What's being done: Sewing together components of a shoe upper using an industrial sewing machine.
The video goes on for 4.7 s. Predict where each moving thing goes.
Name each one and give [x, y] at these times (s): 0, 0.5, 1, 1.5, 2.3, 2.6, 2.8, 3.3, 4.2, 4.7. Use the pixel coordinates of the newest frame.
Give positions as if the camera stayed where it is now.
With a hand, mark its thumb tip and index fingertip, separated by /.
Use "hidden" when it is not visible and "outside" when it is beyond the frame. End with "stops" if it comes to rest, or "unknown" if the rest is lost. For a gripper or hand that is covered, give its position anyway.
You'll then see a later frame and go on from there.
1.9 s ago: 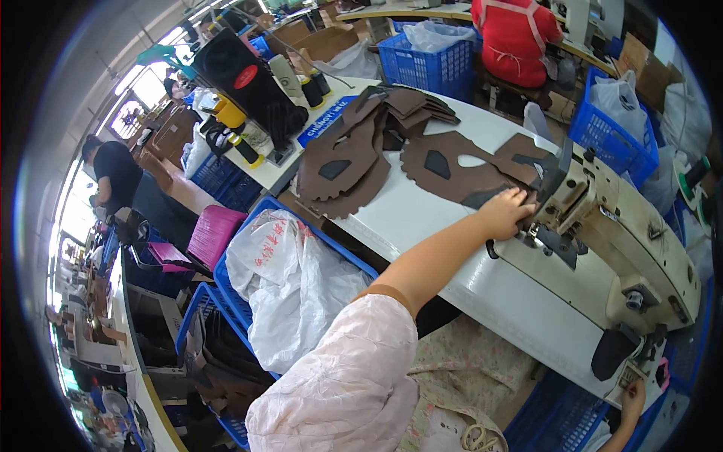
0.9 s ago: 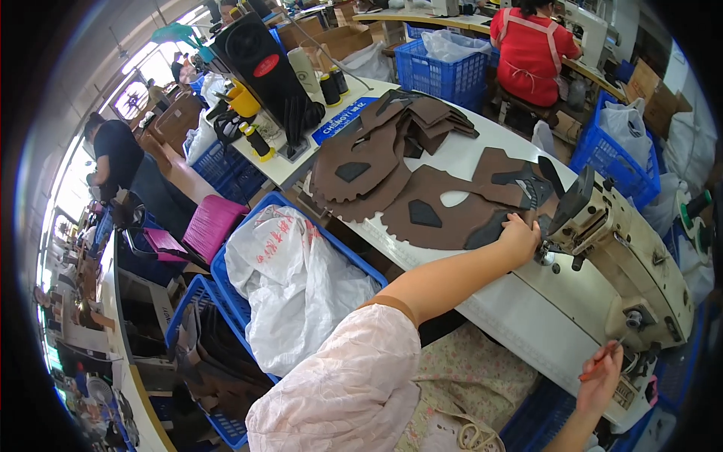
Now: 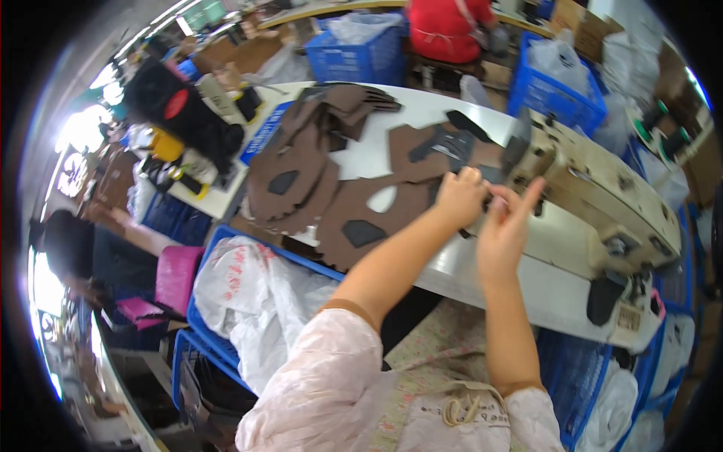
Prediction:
brown shoe upper with black patches: [409, 184] [414, 180] [399, 179] [390, 170] [389, 168] [386, 157] [402, 104] [322, 220] [330, 272] [339, 267]
orange thread snips: [493, 206] [497, 192] [509, 226] [462, 210] [460, 216] [489, 288] [504, 300] [496, 264] [426, 266] [434, 292]
left hand: [481, 204]/[478, 188] [484, 196]/[484, 182] [460, 186]/[464, 177] [441, 179]/[451, 160] [439, 178]/[449, 160] [436, 130]/[439, 121] [404, 77]/[407, 71] [261, 199]/[272, 172] [274, 292]/[294, 268] [280, 321]/[290, 298]
right hand: [497, 198]/[541, 177] [506, 176]/[539, 162] [496, 228]/[508, 204] [470, 188]/[457, 190] [471, 193]/[458, 193] [496, 266]/[479, 261] [513, 281]/[497, 270] [504, 291]/[496, 250] [427, 305]/[429, 267] [435, 328]/[433, 301]

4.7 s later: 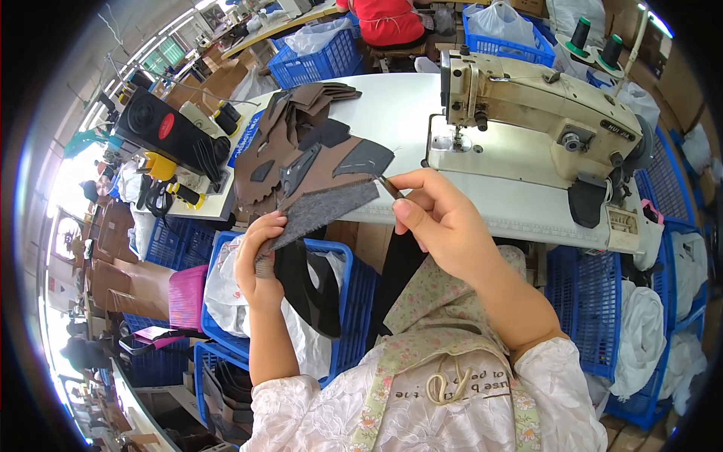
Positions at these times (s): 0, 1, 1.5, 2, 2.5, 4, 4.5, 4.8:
brown shoe upper with black patches: [314, 192] [318, 203] [266, 226] [298, 232] [304, 238] [361, 258] [373, 256] [373, 254]
orange thread snips: [393, 191] [408, 217] [382, 267] [366, 292] [368, 300] [379, 279] [394, 272] [394, 269]
left hand: [270, 244]/[279, 231] [285, 264]/[287, 247] [225, 205]/[226, 182] [248, 175]/[248, 150] [250, 177]/[250, 153] [312, 147]/[311, 134] [333, 144]/[332, 136] [334, 144]/[333, 134]
right hand: [394, 206]/[390, 191] [409, 228]/[405, 215] [378, 282]/[372, 244] [369, 304]/[354, 283] [366, 316]/[352, 295] [415, 293]/[403, 282] [408, 277]/[412, 269] [408, 268]/[410, 264]

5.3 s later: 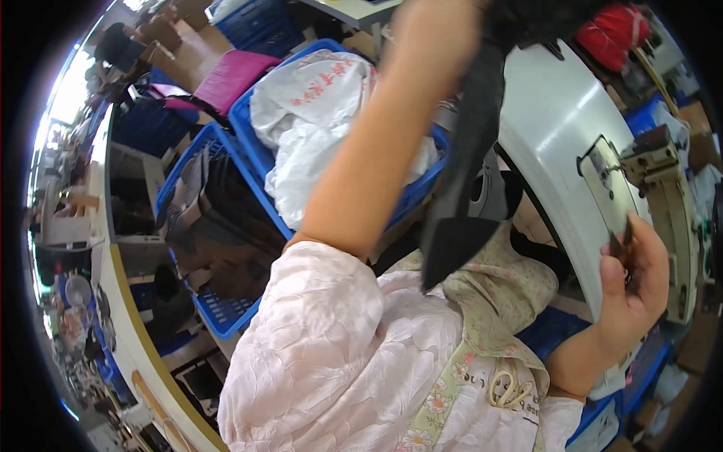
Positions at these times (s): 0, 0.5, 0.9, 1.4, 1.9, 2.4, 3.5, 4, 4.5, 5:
brown shoe upper with black patches: [480, 119] [179, 211] [133, 205] [199, 205] hidden hidden hidden hidden hidden hidden
orange thread snips: [622, 251] [547, 204] [526, 193] [515, 198] [535, 201] [580, 254] [621, 347] stops
brown shoe upper with black patches: [458, 25] [458, 25] [458, 25] [458, 25] [503, 3] outside [596, 126] [615, 148] [605, 189] [600, 188]
dark gray fabric piece: [624, 303] [624, 303] [624, 303] [624, 303] [624, 303] [624, 303] [610, 295] stops
left hand: outside [124, 163]/[123, 152] [86, 183]/[82, 175] [162, 176]/[158, 170] [427, 33]/[412, 7] outside [463, 110]/[449, 88] [480, 146]/[468, 119] [494, 183]/[494, 170] [501, 195]/[500, 190]
right hand: [598, 254]/[625, 215] [526, 218]/[539, 178] [512, 207]/[519, 171] [501, 215]/[510, 181] [515, 219]/[525, 190] [557, 253]/[567, 235] [609, 306]/[603, 323] [607, 303]/[603, 315] [609, 303]/[602, 318] [619, 314]/[615, 318]

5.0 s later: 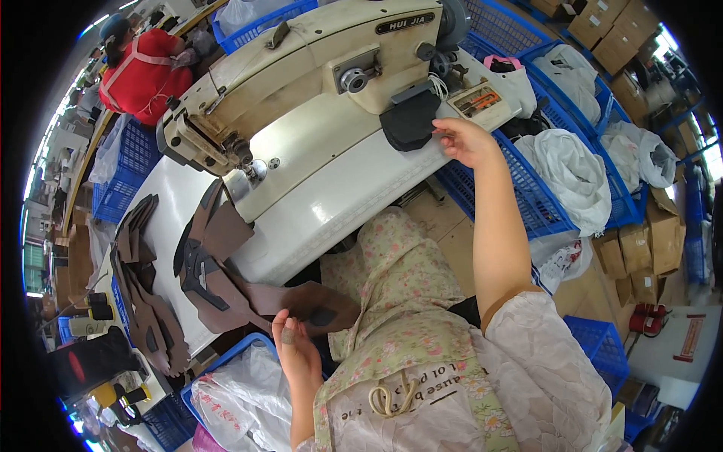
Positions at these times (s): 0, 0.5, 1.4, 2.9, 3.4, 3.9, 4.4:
brown shoe upper with black patches: [239, 288] [235, 282] [247, 265] [259, 255] [261, 238] stops
dark gray fabric piece: [409, 124] [359, 168] [300, 291] [255, 235] [255, 212] [253, 204] [253, 203]
dark gray fabric piece: hidden hidden [384, 149] [407, 124] stops
left hand: [284, 325]/[282, 310] [295, 315]/[293, 302] [295, 313]/[294, 295] [235, 240]/[229, 228] [259, 235]/[246, 211] [252, 225]/[254, 202] [253, 225]/[254, 202]
right hand: [434, 122]/[440, 126] [381, 172]/[385, 177] [394, 163]/[403, 175] [302, 181]/[295, 158] [293, 216]/[289, 185] stops

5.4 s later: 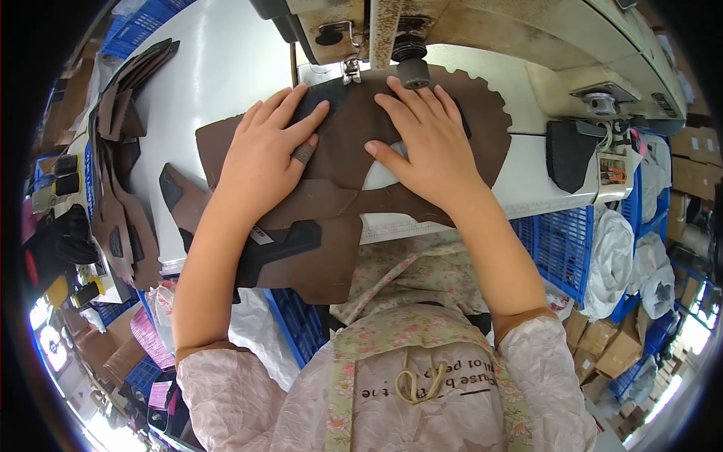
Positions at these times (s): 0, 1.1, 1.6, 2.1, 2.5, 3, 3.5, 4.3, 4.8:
brown shoe upper with black patches: [339, 181] [340, 170] [338, 169] [341, 168] [342, 165] [344, 167] [353, 164] [358, 157] [363, 155]
left hand: [309, 134]/[323, 103] [299, 139]/[323, 107] [297, 138]/[323, 106] [300, 139]/[325, 106] [297, 152]/[320, 115] [298, 163]/[327, 119] [294, 168]/[328, 117] [302, 163]/[324, 124] [314, 155]/[337, 118]
right hand: [373, 145]/[386, 100] [368, 150]/[379, 104] [366, 150]/[379, 103] [367, 150]/[380, 105] [370, 148]/[381, 105] [374, 141]/[384, 100] [382, 132]/[386, 93] [379, 137]/[379, 100] [378, 129]/[381, 89]

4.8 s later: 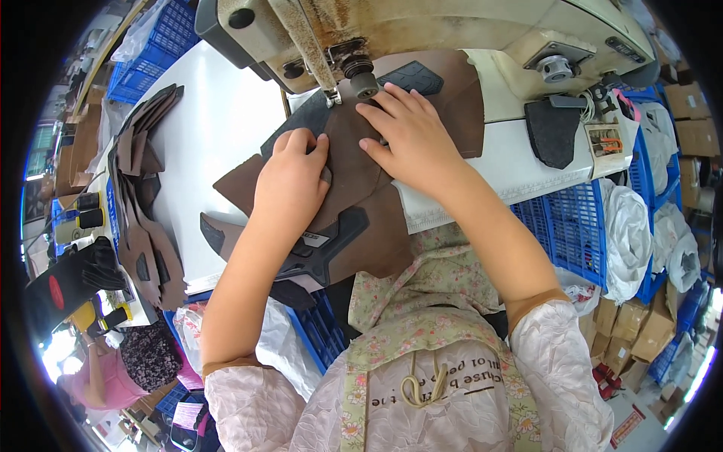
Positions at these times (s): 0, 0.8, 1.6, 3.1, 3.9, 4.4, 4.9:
brown shoe upper with black patches: [356, 167] [384, 156] [376, 155] [355, 152] [343, 147] [355, 144] [348, 142]
dark gray fabric piece: [303, 121] [305, 124] [303, 118] [304, 108] [305, 100] [298, 108] [299, 105]
left hand: [312, 173]/[328, 138] [343, 151]/[339, 123] [338, 153]/[339, 117] [330, 138]/[334, 125] [310, 141]/[324, 118] [316, 155]/[331, 130] [304, 153]/[326, 118]
right hand: [366, 141]/[362, 106] [381, 100]/[364, 83] [374, 125]/[369, 99] [377, 169]/[367, 146] [359, 168]/[361, 144] [384, 207]/[377, 165] [369, 199]/[366, 158]

